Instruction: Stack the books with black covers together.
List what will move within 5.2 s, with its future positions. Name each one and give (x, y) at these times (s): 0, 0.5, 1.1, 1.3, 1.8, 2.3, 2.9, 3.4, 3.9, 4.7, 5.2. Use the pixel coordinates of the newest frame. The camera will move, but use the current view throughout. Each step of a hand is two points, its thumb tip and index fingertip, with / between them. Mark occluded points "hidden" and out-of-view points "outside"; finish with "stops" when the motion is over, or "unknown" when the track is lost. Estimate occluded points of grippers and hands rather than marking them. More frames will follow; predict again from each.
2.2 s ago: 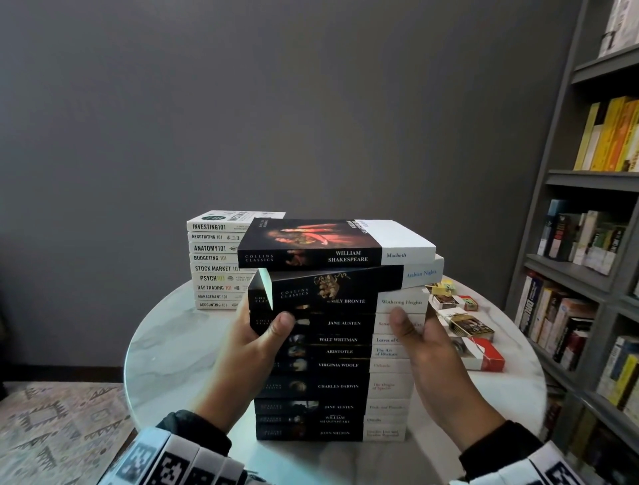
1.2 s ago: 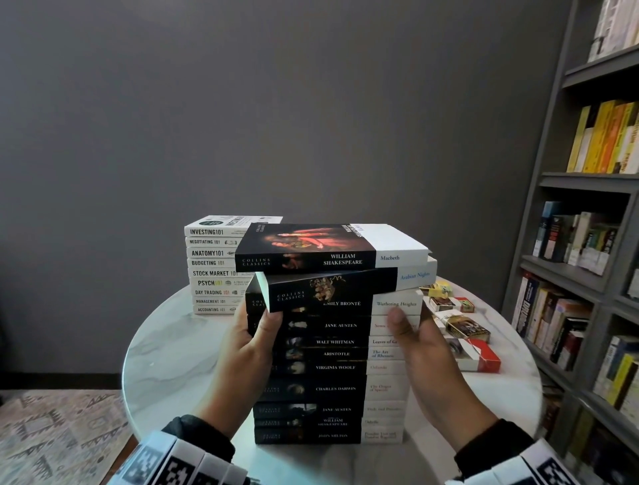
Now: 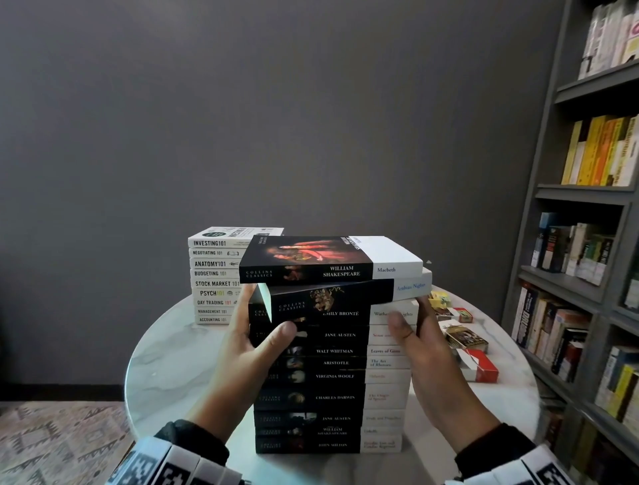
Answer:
stack of black-and-white classic books: (332, 365) (331, 362) (331, 360) (332, 359) (331, 360) (331, 360) (331, 357) (332, 351) stops
Macbeth paperback: (332, 259) (332, 259) (332, 259) (332, 259) (332, 259) (332, 259) (316, 252) (332, 253) stops
left hand: (298, 327)/(275, 269) (286, 305)/(273, 268) (282, 297)/(287, 277) (284, 300)/(288, 282) (276, 301)/(281, 283) (276, 298)/(284, 282) (274, 266)/(238, 224) (291, 277)/(277, 236) (289, 269)/(263, 225) (291, 271)/(288, 256) (292, 300)/(293, 285)
right hand: (399, 323)/(385, 283) (397, 303)/(387, 277) (405, 307)/(380, 283) (402, 306)/(384, 281) (403, 309)/(394, 287) (399, 306)/(388, 284) (411, 292)/(417, 233) (398, 260)/(379, 255) (389, 273)/(386, 239) (383, 268)/(377, 256) (379, 297)/(372, 276)

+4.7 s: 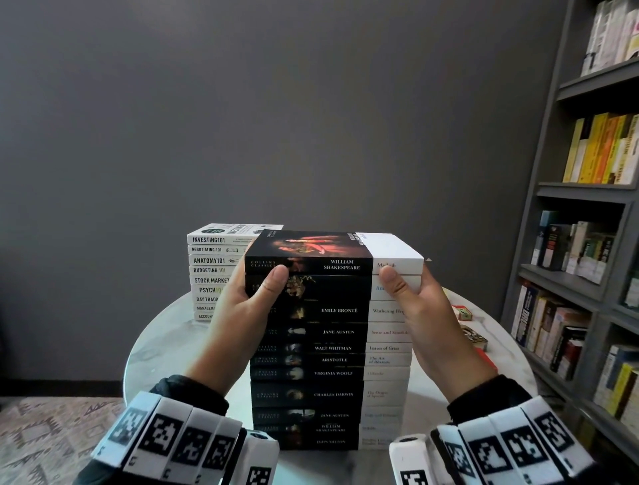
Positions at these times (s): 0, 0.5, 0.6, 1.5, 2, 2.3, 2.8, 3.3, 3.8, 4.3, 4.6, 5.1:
left hand: (289, 268)/(287, 252) (290, 297)/(291, 282) (290, 300)/(291, 285) (296, 320)/(290, 297) (303, 371)/(292, 349) (302, 371)/(291, 352) (299, 376)/(291, 347) (301, 372)/(290, 349) (297, 374)/(290, 349) (288, 400)/(285, 375) (289, 396)/(285, 374) (287, 409)/(289, 382)
right hand: (383, 266)/(377, 254) (378, 294)/(371, 273) (371, 299)/(374, 279) (379, 308)/(371, 285) (372, 361)/(365, 319) (367, 370)/(366, 326) (362, 374)/(368, 335) (359, 367)/(367, 335) (360, 372)/(370, 339) (358, 386)/(368, 354) (351, 384)/(367, 356) (353, 408)/(366, 367)

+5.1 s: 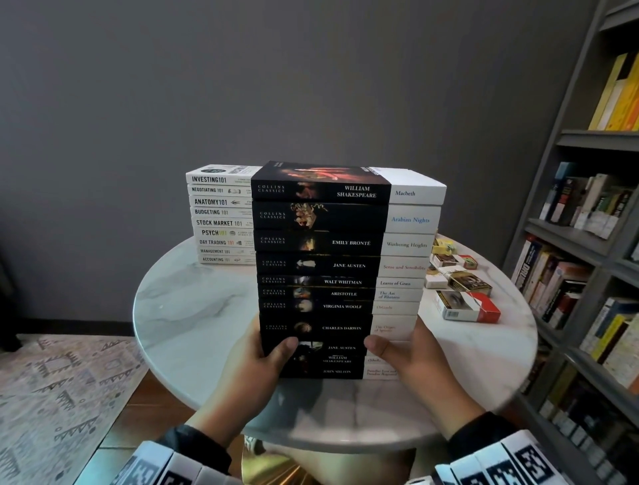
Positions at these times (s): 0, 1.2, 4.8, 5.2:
stack of black-and-white classic books: (342, 277) (352, 279) (231, 231) (233, 230)
Macbeth paperback: (347, 184) (351, 184) (218, 158) (218, 158)
Arabian Nights paperback: (346, 217) (349, 218) (216, 177) (216, 177)
left hand: (296, 341)/(297, 317) (273, 377)/(261, 371) (180, 297)/(179, 287) (179, 297)/(183, 286)
right hand: (360, 341)/(373, 306) (378, 379)/(378, 348) unknown

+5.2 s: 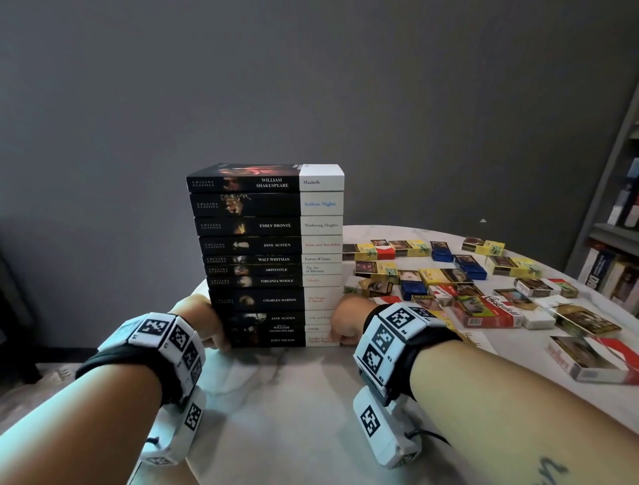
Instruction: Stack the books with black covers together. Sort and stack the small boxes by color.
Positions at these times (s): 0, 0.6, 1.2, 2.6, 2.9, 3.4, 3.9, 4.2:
stack of black-and-white classic books: (272, 258) (271, 258) (271, 262) (273, 260) (272, 260) (291, 263) stops
left hand: (218, 351)/(221, 337) (228, 346)/(227, 328) (229, 341)/(227, 326) (249, 220)/(242, 221) (212, 191)/(232, 200) (199, 172)/(194, 140) (421, 147)/(434, 120) (539, 109)/(530, 89)

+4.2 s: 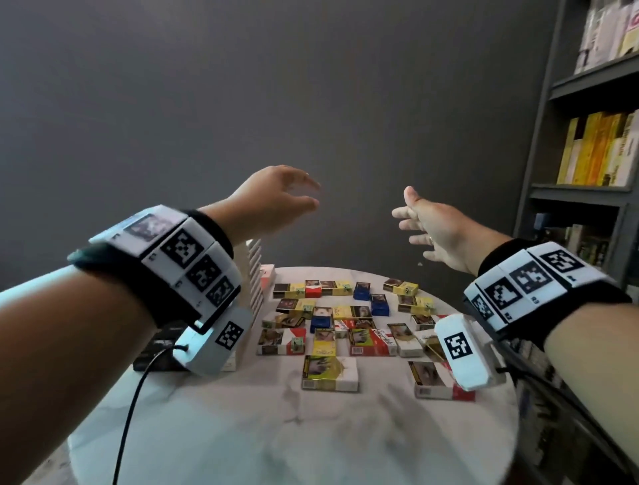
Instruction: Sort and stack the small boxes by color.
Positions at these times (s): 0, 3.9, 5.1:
white and gold cigarette pack: hidden (459, 372) (433, 417)
left hand: (319, 198)/(324, 184) (336, 353)/(320, 334) (340, 304)/(326, 293)
right hand: (405, 187)/(390, 212) (416, 350)/(423, 336) (419, 307)/(428, 297)

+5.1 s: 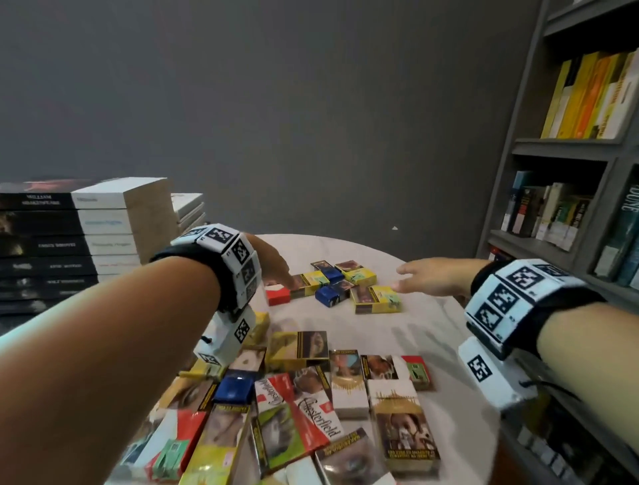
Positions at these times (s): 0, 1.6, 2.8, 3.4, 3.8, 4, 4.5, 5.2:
white and lime-yellow cigarette pack: (292, 476) (292, 476) (292, 476) (292, 476) (296, 469) (299, 467) (271, 433) (197, 452)
yellow cigarette pack: (375, 299) (375, 299) (410, 325) (407, 334) stops
yellow cigarette pack: (355, 273) (367, 296) (369, 302) stops
blue cigarette pack: (326, 271) (333, 269) (330, 299) (318, 303) stops
left hand: (296, 281)/(282, 266) (333, 280)/(319, 271) (324, 295)/(333, 289) (315, 459)/(349, 387) outside/(265, 467) outside/(262, 450) outside outside/(176, 455)
right hand: (389, 281)/(400, 268) (363, 290)/(362, 280) (400, 320)/(392, 294) outside/(382, 379) outside/(350, 481) outside outside/(258, 462) (398, 444)/(380, 403)

